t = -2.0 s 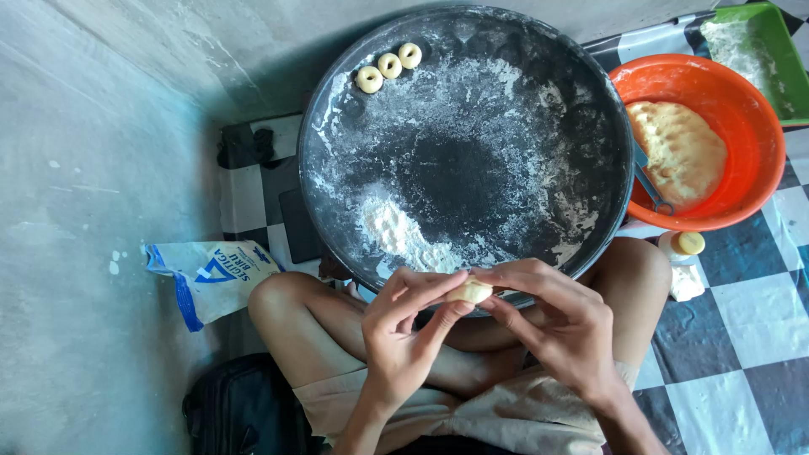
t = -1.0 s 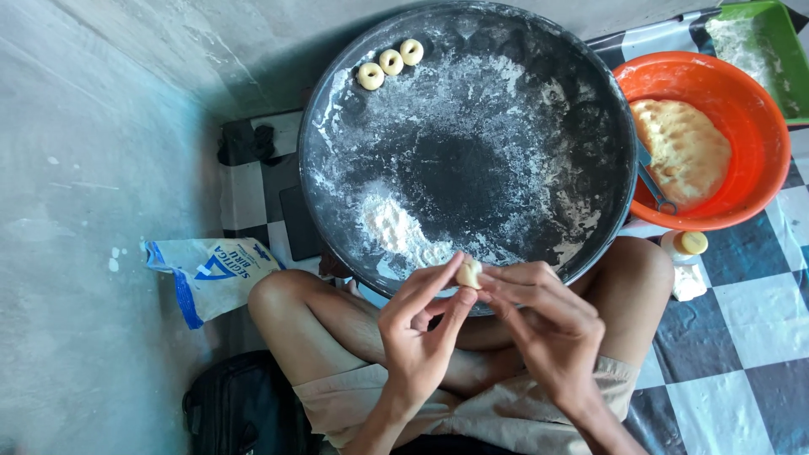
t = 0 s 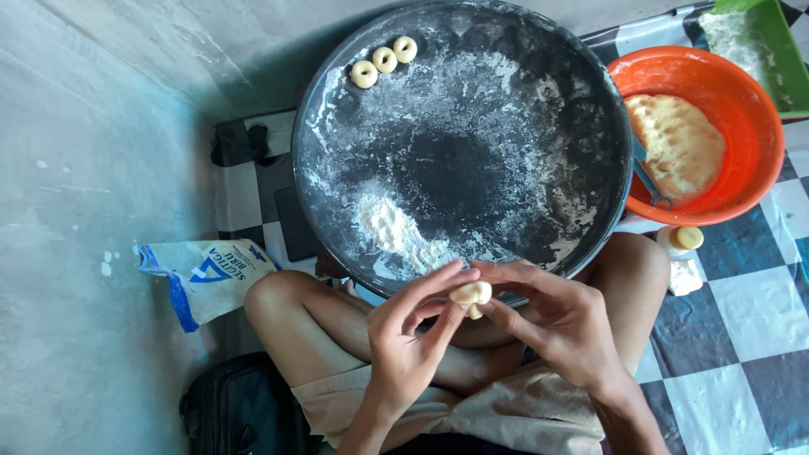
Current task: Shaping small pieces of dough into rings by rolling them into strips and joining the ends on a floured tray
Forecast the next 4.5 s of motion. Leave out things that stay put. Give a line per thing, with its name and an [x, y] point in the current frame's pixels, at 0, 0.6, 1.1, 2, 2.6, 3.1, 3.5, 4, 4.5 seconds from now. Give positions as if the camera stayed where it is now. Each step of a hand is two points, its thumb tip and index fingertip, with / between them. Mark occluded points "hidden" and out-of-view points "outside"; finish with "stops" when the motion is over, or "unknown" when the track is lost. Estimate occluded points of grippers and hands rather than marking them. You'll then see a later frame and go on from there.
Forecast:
small piece of pale dough: [471, 296] [473, 297] [474, 299] [480, 290] [478, 296] [480, 316] [487, 302] [481, 317] [485, 315]
left hand: [468, 304]/[461, 264] [463, 309]/[459, 298] [466, 316]/[459, 294] [467, 311]/[437, 271] [472, 315]/[462, 290] [476, 325]/[463, 300] [466, 328]/[485, 278] [472, 325]/[482, 301] [465, 308]/[479, 293]
right hand: [486, 310]/[475, 276] [486, 303]/[484, 283] [488, 310]/[488, 297] [492, 311]/[503, 308] [492, 311]/[495, 315] [479, 353]/[474, 278] [477, 324]/[484, 277] [477, 345]/[476, 295] [486, 340]/[484, 297]

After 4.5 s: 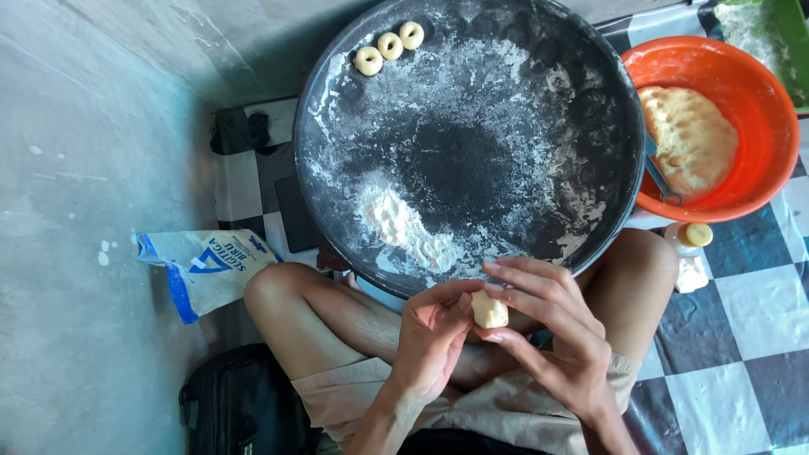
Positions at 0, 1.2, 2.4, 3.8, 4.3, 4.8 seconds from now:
small piece of pale dough: [489, 310] [461, 311] [471, 299] [485, 323] [479, 327] [469, 320]
left hand: [468, 302]/[482, 287] [450, 319]/[462, 298] [458, 298]/[467, 271] [469, 319]/[483, 305] [466, 324]/[477, 308] [446, 317]/[459, 314]
right hand: [491, 337]/[489, 292] [468, 332]/[477, 303] [468, 315]/[477, 297] [468, 346]/[485, 309] [461, 351]/[466, 313] [457, 351]/[468, 299]

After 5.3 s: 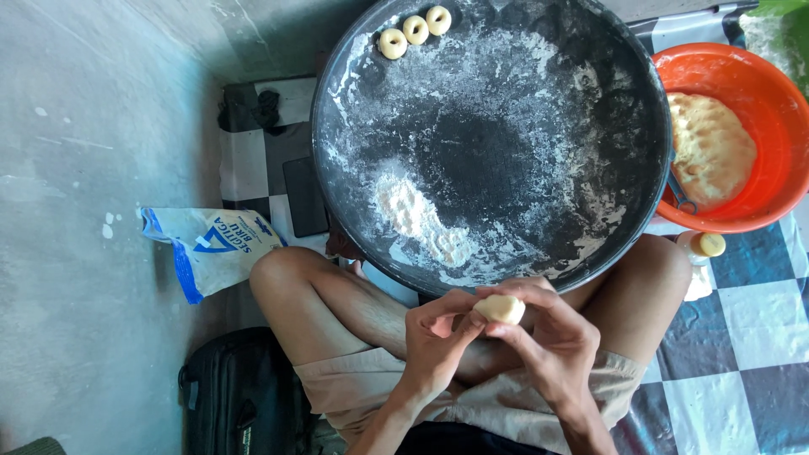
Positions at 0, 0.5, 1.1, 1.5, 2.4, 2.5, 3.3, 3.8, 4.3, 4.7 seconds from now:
small piece of pale dough: [501, 308] [502, 213] hidden hidden hidden hidden [495, 195] [472, 140] [492, 197] [478, 151]
left hand: [484, 317]/[491, 309] [454, 282]/[452, 275] [455, 275]/[437, 296] [444, 266]/[431, 293] stops
right hand: [491, 331]/[501, 296] [501, 223]/[501, 200] [436, 219]/[461, 175] [414, 86]/[425, 41] [423, 149]/[441, 92] [417, 104]/[442, 50] [445, 219]/[455, 164] [417, 93]/[437, 42] [449, 227]/[460, 170] [423, 133]/[423, 83]

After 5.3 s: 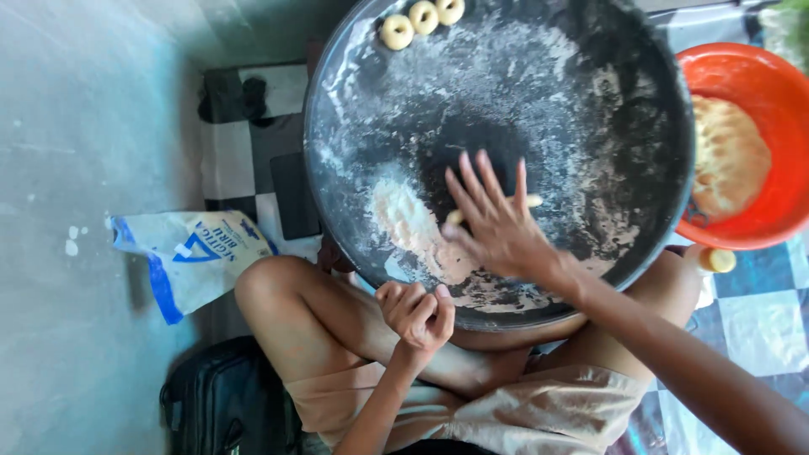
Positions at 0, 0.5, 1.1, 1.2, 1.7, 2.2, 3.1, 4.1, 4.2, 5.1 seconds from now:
small piece of pale dough: [494, 209] [480, 149] [491, 199] [493, 196] [496, 175] [470, 131] [488, 168] [500, 189] [494, 169] [496, 189]
right hand: [444, 233]/[448, 169] [419, 106]/[442, 48] [463, 185]/[465, 124] [512, 165]/[533, 107] [478, 217]/[513, 159] [454, 103]/[484, 50] [405, 213]/[439, 154] [429, 249]/[441, 181] [413, 200]/[430, 136] [510, 217]/[521, 168]

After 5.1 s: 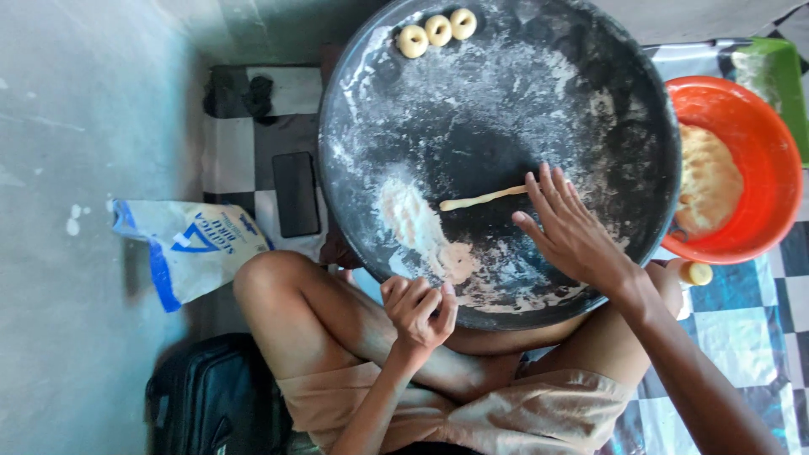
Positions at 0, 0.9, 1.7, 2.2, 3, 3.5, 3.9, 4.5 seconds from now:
small piece of pale dough: [503, 193] [502, 189] [492, 161] [495, 165] [513, 173] [557, 272] [553, 270] [573, 297]
left hand: [446, 284]/[435, 314] [444, 282]/[436, 313] [442, 283]/[434, 312] [459, 253]/[455, 250] [436, 177]/[436, 176] [515, 258]/[505, 232] [537, 283]/[529, 251] [541, 306]/[544, 277]
right hand: [514, 221]/[525, 176] [505, 233]/[516, 175] [409, 184]/[432, 129] [551, 172]/[548, 155] [571, 172]/[571, 164] [569, 264]/[578, 229] [543, 273]/[560, 240] [572, 306]/[570, 289]

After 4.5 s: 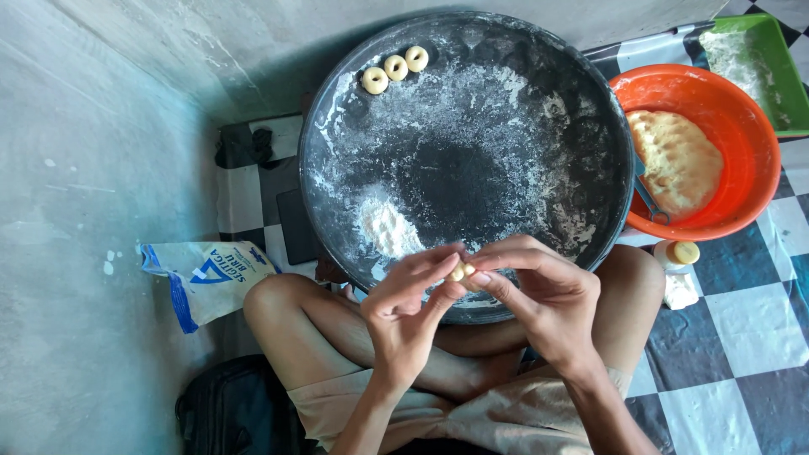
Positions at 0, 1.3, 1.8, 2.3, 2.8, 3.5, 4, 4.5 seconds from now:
small piece of pale dough: [461, 270] [456, 281] [448, 290] [445, 292] [478, 287] [460, 275] [461, 293] [458, 287]
left hand: [462, 287]/[456, 261] [438, 271]/[441, 250] [423, 283]/[426, 257] [420, 291]/[426, 267] [464, 306]/[466, 280] [450, 290]/[447, 266] [460, 316]/[460, 279] [446, 292]/[468, 279]
right hand: [478, 281]/[476, 268] [478, 333]/[459, 271] [480, 319]/[461, 296] [473, 317]/[461, 301] [482, 299]/[467, 284] [471, 277]/[476, 273] [481, 309]/[467, 261] [468, 290]/[449, 274]

